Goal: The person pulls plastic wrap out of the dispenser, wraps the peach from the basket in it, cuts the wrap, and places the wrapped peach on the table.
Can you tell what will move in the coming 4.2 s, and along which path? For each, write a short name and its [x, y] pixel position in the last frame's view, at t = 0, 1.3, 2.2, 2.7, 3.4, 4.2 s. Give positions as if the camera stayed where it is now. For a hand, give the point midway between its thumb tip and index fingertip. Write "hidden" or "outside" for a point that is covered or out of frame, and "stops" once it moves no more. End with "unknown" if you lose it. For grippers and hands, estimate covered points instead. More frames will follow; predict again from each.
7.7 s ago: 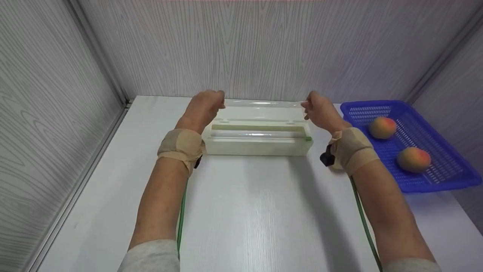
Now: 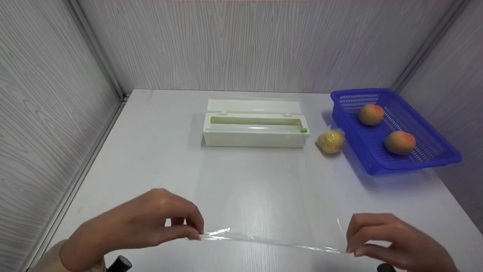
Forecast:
white plastic wrap dispenser: [256, 129] [256, 129] [256, 129] [256, 129] [255, 120] [253, 114]

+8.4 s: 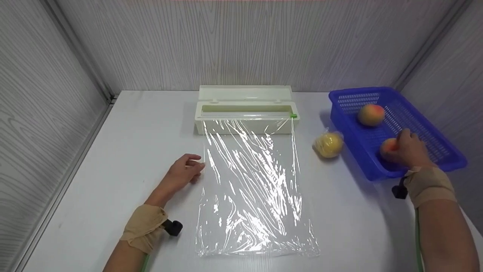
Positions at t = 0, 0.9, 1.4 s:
yellow-red peach: [392, 150] [391, 131] [374, 122]
left hand: [200, 159] [200, 169] [196, 166]
right hand: [389, 142] [386, 125] [369, 114]

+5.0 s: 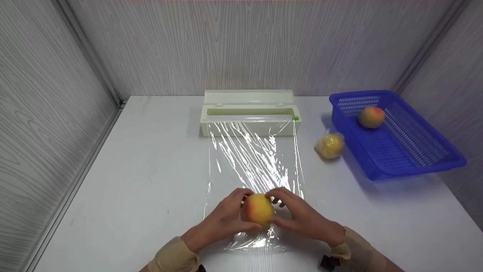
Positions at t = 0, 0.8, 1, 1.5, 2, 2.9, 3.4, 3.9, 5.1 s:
clear plastic wrap sheet: [256, 179] [256, 179] [256, 179] [256, 179] [254, 179] [255, 177] [255, 175] [254, 171] [253, 163]
yellow-red peach: [258, 209] [261, 214] [262, 214] [262, 215] [264, 216] [263, 219] [262, 218] [260, 214] [259, 207]
left hand: [254, 207] [252, 210] [248, 219] [247, 246] [247, 239] [249, 229] [252, 218] [249, 208] [249, 192]
right hand: [263, 204] [264, 210] [264, 210] [263, 211] [263, 214] [267, 226] [270, 215] [269, 212] [263, 196]

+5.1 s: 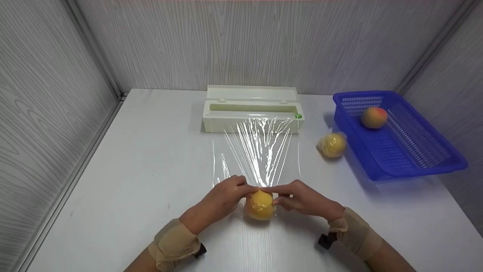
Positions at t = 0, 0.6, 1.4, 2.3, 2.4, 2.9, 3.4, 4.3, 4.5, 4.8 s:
clear plastic wrap sheet: [257, 161] [257, 160] [257, 159] [256, 156] [256, 155] [256, 151] [256, 149] [256, 146] stops
yellow-red peach: [260, 205] [259, 203] [259, 199] [257, 194] [257, 193] [258, 188] [258, 185] [258, 177] [257, 174] [256, 172]
left hand: [251, 189] [253, 187] [256, 192] [257, 183] [256, 181] [252, 171] [256, 182] [255, 172] [254, 170] [252, 165]
right hand: [265, 193] [264, 192] [265, 187] [259, 193] [257, 191] [256, 185] [254, 181] [257, 180] [257, 177] [257, 171]

